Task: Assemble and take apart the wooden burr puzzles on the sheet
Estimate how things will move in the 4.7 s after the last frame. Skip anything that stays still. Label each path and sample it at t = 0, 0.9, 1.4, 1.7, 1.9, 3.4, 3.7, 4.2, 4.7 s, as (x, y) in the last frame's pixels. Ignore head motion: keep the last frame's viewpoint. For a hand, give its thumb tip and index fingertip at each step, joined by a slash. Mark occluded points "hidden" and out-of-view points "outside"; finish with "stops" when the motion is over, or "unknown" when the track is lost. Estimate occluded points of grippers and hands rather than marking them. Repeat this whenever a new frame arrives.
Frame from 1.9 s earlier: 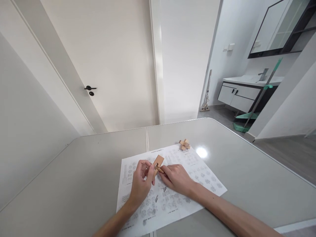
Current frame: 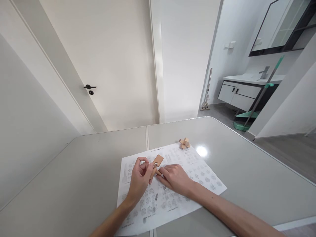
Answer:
left hand: (153, 162)/(148, 166) (154, 165)/(149, 168) (155, 165)/(150, 168) (155, 164)/(150, 168) (155, 164)/(149, 167) (154, 164)/(149, 166) (146, 160)/(144, 162) (160, 176)/(154, 154) (158, 176)/(154, 155)
right hand: (158, 175)/(165, 179) (160, 174)/(165, 179) (161, 174)/(165, 179) (160, 175)/(164, 179) (160, 174)/(164, 179) (161, 174)/(165, 178) (162, 169)/(167, 175) (160, 172)/(166, 179) (161, 171)/(165, 178)

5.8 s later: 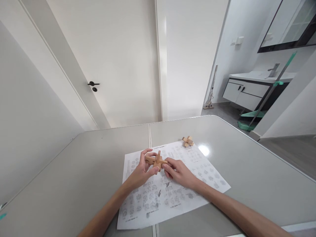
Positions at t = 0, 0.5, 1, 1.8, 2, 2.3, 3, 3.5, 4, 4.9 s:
flat-slat wooden cross puzzle: (157, 161) (157, 161) (168, 149) (176, 140) stops
left hand: (157, 166)/(153, 152) (157, 164)/(152, 152) (148, 154)/(148, 153) (156, 163)/(157, 164) (158, 167)/(159, 169) (159, 169)/(162, 171) stops
right hand: (163, 164)/(168, 173) (164, 163)/(169, 173) (173, 148)/(173, 158) (170, 152)/(172, 158) (168, 155)/(170, 162) stops

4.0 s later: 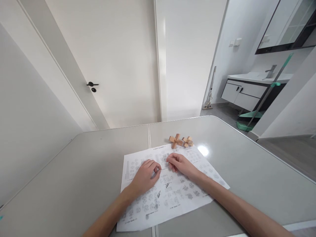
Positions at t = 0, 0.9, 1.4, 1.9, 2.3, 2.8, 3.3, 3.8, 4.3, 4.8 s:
right hand: (167, 157)/(169, 164) (167, 157)/(170, 164) (167, 157)/(170, 164) (167, 157)/(170, 164) (167, 157)/(169, 164) (167, 157)/(170, 164) (167, 157)/(170, 164) (166, 157)/(170, 164) (166, 157)/(170, 164) (172, 150)/(174, 156)

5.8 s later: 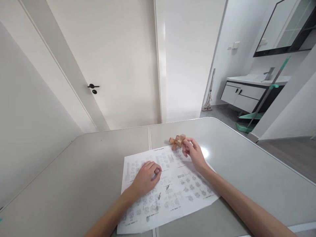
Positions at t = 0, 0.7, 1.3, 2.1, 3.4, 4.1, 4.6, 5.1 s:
light wooden block burr puzzle: (182, 140) (159, 169) (160, 170) (159, 169) (157, 164) (160, 168) (160, 164) (163, 166)
left hand: (159, 172)/(161, 174) (164, 179)/(162, 161) (166, 180)/(161, 165) (165, 178)/(159, 162) (159, 169)/(155, 154) (166, 179)/(160, 161) (161, 171)/(155, 157) (164, 177)/(161, 162)
right hand: (186, 140)/(185, 145) (167, 167)/(163, 169) (164, 177)/(167, 177) (164, 176)/(170, 177) (165, 173)/(163, 160) (164, 174)/(164, 172) (171, 154)/(171, 158) (169, 158)/(168, 159)

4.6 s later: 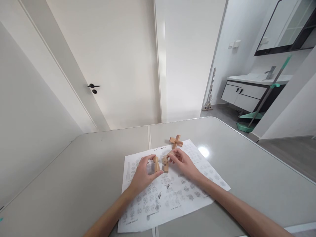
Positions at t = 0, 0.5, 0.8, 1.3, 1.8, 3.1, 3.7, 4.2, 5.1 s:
light wooden block burr puzzle: (160, 164) (163, 166) (161, 168) (157, 170) (151, 169) (130, 162) stops
left hand: (161, 171)/(156, 157) (164, 177)/(161, 161) (165, 180)/(161, 160) (161, 172)/(163, 165) (157, 168)/(154, 167) (160, 175)/(165, 171) (161, 175)/(165, 174) stops
right hand: (171, 154)/(171, 158) (169, 158)/(168, 158) (167, 162)/(163, 160) (167, 164)/(163, 162) (167, 165)/(164, 164) (166, 166)/(164, 169) (167, 167)/(164, 170) (166, 166)/(164, 170) (177, 148)/(177, 142)

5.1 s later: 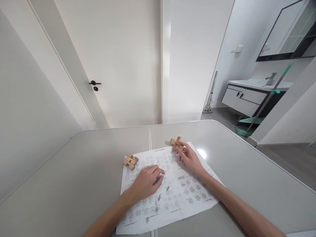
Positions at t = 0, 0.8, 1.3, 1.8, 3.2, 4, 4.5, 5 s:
flat-slat wooden cross puzzle: (176, 144) (169, 154) (160, 169) (161, 170) (159, 169) (166, 160) (164, 160) (160, 170)
left hand: (161, 176)/(164, 177) (163, 174)/(162, 167) (167, 182)/(160, 157) (167, 183)/(161, 158) (163, 176)/(156, 155) (150, 163)/(142, 151) (151, 167)/(146, 151) (165, 184)/(161, 157)
right hand: (179, 149)/(178, 143) (177, 150)/(178, 158) (169, 165)/(168, 168) (168, 168)/(165, 167) (166, 172)/(164, 168) (171, 160)/(171, 158) (171, 160)/(171, 158) (165, 171)/(165, 167)

